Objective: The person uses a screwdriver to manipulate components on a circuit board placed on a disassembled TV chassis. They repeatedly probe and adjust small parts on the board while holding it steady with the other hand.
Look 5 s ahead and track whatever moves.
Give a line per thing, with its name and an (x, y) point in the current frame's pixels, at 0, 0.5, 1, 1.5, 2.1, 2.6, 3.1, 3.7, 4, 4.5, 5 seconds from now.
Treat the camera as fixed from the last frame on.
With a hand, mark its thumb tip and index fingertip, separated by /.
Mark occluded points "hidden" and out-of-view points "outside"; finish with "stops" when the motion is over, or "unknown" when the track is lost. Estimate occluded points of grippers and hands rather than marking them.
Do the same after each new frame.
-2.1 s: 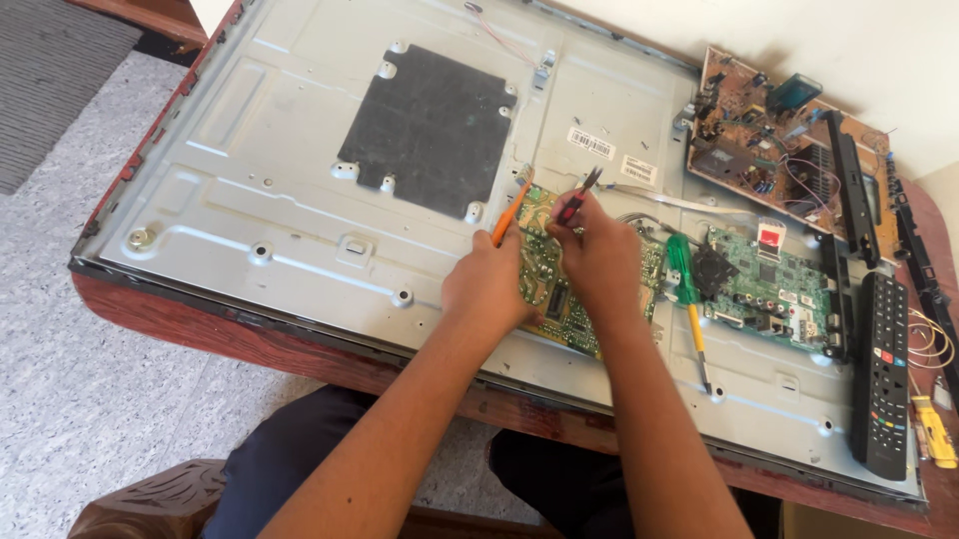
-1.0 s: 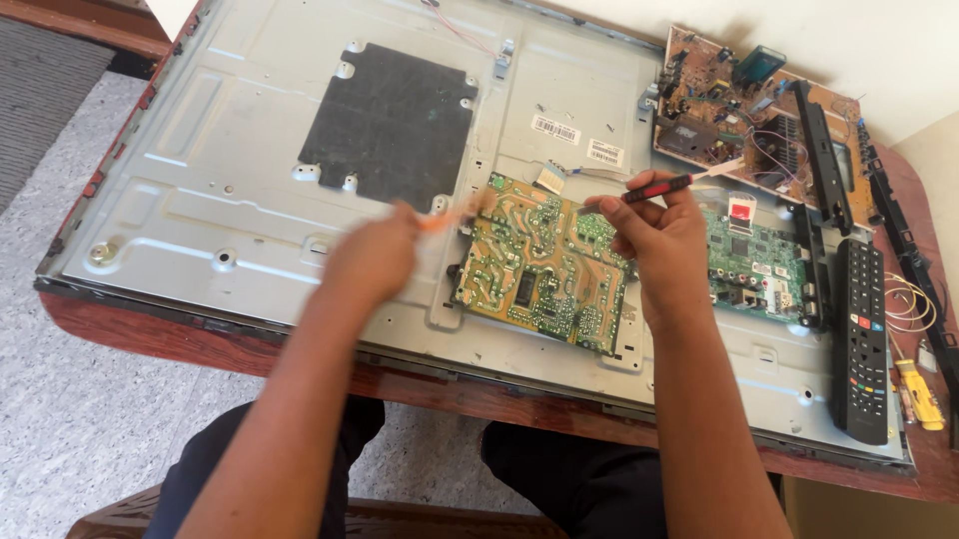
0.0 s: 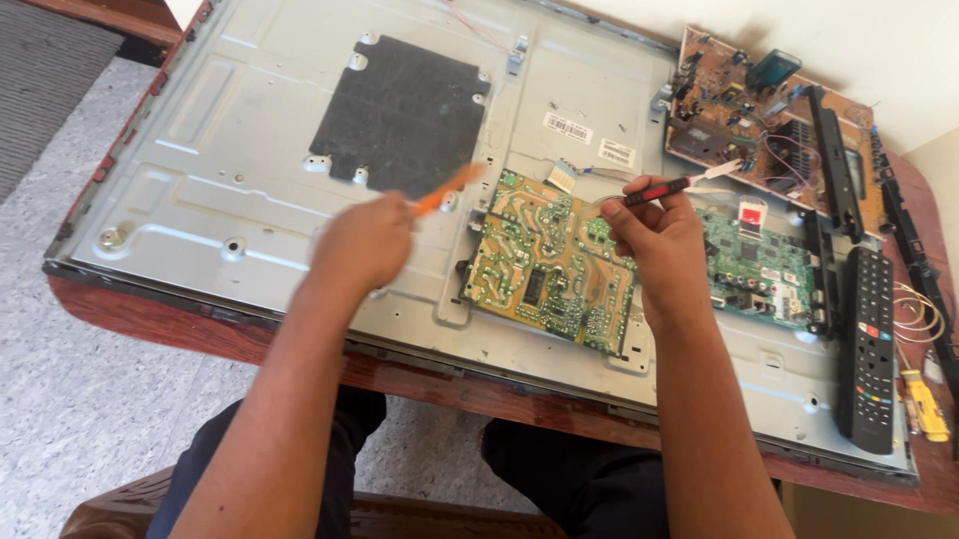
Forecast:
orange toothbrush: (430, 201) (437, 175) (490, 180) (473, 201) stops
red and black metal-tipped scraper tool: (656, 192) (636, 204) (575, 210) (545, 201) (555, 193) (545, 199) (555, 198) (545, 200) (548, 200) (535, 201) (560, 207)
left hand: (413, 215)/(415, 224) (417, 207)/(425, 168) (462, 248)/(485, 202) (500, 300)/(479, 220) stops
right hand: (609, 204)/(628, 188) (592, 208)/(607, 186) (544, 223)/(548, 215) (535, 212)/(537, 206) (537, 216)/(541, 208) (534, 209)/(538, 201) (535, 216)/(538, 206) stops

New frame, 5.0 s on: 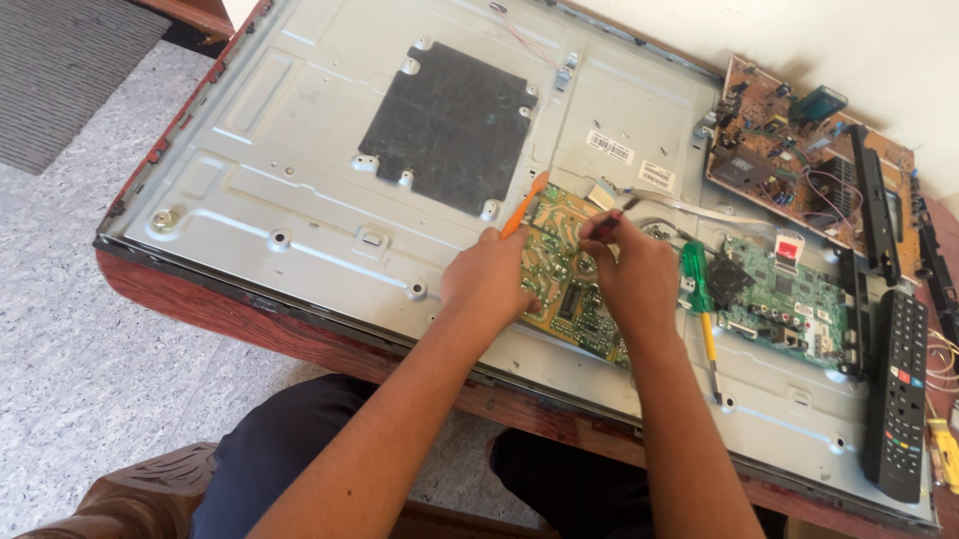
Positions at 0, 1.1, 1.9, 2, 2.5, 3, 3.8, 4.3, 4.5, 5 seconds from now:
orange toothbrush: (518, 213) (517, 212) (520, 211) (520, 211) (520, 212) (519, 211) (515, 216) (544, 258) (492, 215) (523, 234)
red and black metal-tipped scraper tool: (605, 226) (619, 229) (614, 225) (611, 222) (604, 218) (611, 222) (615, 230) (721, 230) (707, 230) (702, 233)
left hand: (536, 311)/(522, 233) (535, 312)/(523, 232) (536, 310)/(523, 235) (536, 308)/(523, 235) (536, 312)/(522, 233) (536, 312)/(521, 234) (533, 314)/(523, 228) (512, 269)/(540, 254) (482, 240)/(520, 213) (497, 248)/(544, 226)
right hand: (582, 235)/(584, 227) (588, 242)/(595, 235) (587, 241)/(595, 233) (585, 241)/(594, 230) (590, 233)/(597, 223) (582, 238)/(591, 229) (586, 249)/(595, 234) (675, 242)/(691, 231) (666, 241)/(682, 231) (670, 228)/(674, 218)

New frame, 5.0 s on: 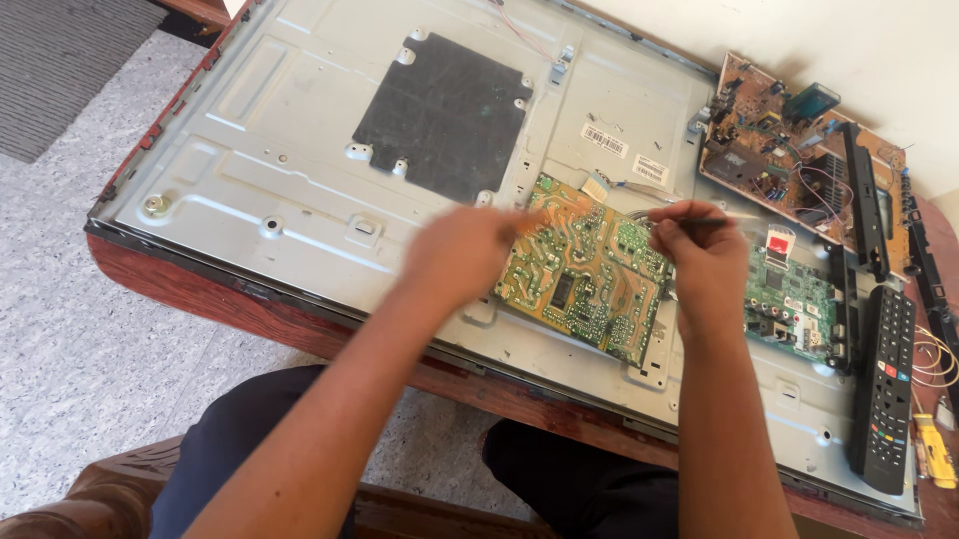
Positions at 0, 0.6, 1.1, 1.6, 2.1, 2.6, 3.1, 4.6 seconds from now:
orange toothbrush: (517, 223) (516, 190) (519, 200) (519, 201) (519, 202) stops
red and black metal-tipped scraper tool: (695, 223) (639, 209) (630, 209) (637, 213) (637, 214) (644, 234) (635, 232) (615, 216)
left hand: (491, 237)/(538, 215) (520, 254)/(522, 203) (527, 276)/(522, 213) (536, 283)/(523, 210) (538, 296)/(523, 213) stops
right hand: (664, 219)/(668, 209) (592, 231)/(604, 211) (595, 221)/(600, 204) (598, 229)/(610, 216) (597, 227)/(615, 221) (601, 229)/(614, 226) (593, 230)/(603, 224) (584, 217)/(590, 217)

